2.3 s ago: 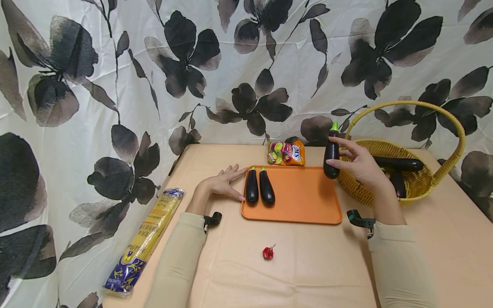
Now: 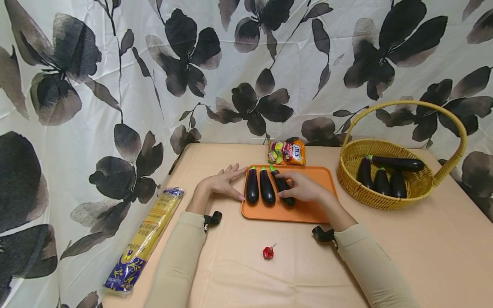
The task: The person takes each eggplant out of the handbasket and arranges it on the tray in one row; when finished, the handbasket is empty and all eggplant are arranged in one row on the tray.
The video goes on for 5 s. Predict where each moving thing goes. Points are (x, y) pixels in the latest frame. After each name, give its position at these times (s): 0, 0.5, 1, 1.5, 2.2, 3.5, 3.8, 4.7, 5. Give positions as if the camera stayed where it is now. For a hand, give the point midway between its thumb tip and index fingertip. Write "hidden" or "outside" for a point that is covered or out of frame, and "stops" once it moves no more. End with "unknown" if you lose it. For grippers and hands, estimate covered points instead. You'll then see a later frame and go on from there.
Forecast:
right hand: (275, 185) (274, 186) (275, 187) (274, 187) (272, 186) (284, 173) (297, 163) (344, 147) (353, 147)

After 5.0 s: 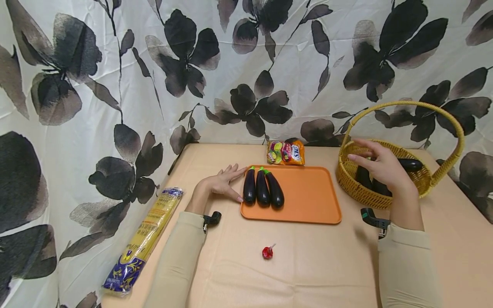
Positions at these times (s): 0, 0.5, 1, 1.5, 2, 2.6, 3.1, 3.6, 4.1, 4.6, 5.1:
purple eggplant with purple stem: (362, 175) (362, 175) (362, 172) (359, 172) (356, 171) (354, 168) (354, 168) (358, 164) (358, 157) (359, 155) (353, 158)
right hand: (352, 148) (358, 155) (361, 161) (360, 164) (357, 165) (351, 168) (350, 168) (354, 162) (362, 148) (366, 149) (358, 152)

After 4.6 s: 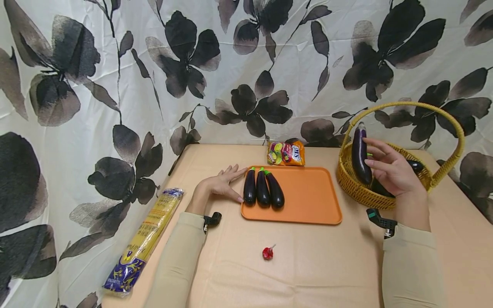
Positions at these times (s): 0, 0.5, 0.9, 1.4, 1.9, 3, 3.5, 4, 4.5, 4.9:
purple eggplant with purple stem: (360, 156) (352, 159) (335, 161) (314, 170) (302, 179) (295, 187) (294, 188) (292, 190) stops
right hand: (366, 149) (358, 153) (339, 156) (312, 166) (298, 175) (289, 184) (288, 187) (285, 187) stops

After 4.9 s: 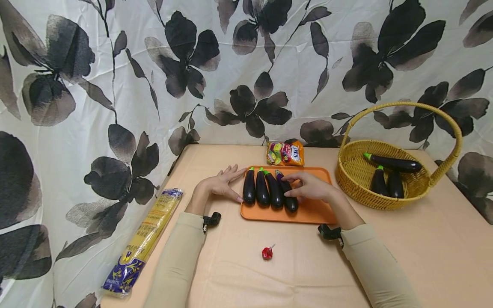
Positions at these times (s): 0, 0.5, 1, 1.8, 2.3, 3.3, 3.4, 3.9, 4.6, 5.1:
dark eggplant with green stem: (378, 181) (378, 181) (378, 181) (378, 181) (378, 181) (378, 181) (378, 183) (375, 182) (372, 178) (366, 177)
right hand: (282, 188) (283, 185) (297, 167) (332, 153) (358, 150) (370, 166) (370, 167) (372, 169) (370, 173) (361, 176)

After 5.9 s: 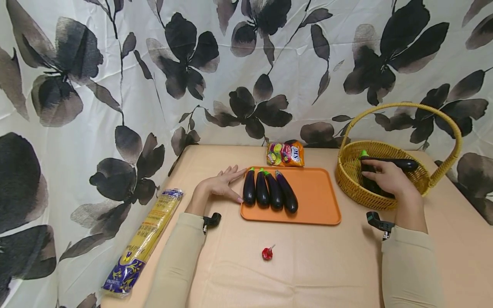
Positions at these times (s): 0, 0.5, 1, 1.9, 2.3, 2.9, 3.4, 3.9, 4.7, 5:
dark eggplant with green stem: (368, 172) (367, 161) (362, 162) (342, 164) (329, 166) (312, 179) (305, 191) (301, 193) stops
right hand: (363, 167) (364, 152) (359, 155) (339, 161) (325, 163) (305, 177) (297, 189) (293, 190) (292, 189) (294, 184)

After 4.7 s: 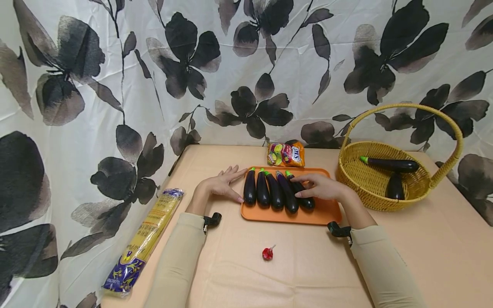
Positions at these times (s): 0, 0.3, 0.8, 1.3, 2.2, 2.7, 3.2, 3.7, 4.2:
plump dark eggplant: (395, 187) (395, 187) (395, 187) (395, 187) (395, 187) (392, 189) (383, 184) (380, 183) (376, 182)
right hand: (293, 188) (295, 184) (314, 163) (339, 157) (370, 162) (377, 171) (376, 175) (373, 176) (368, 178)

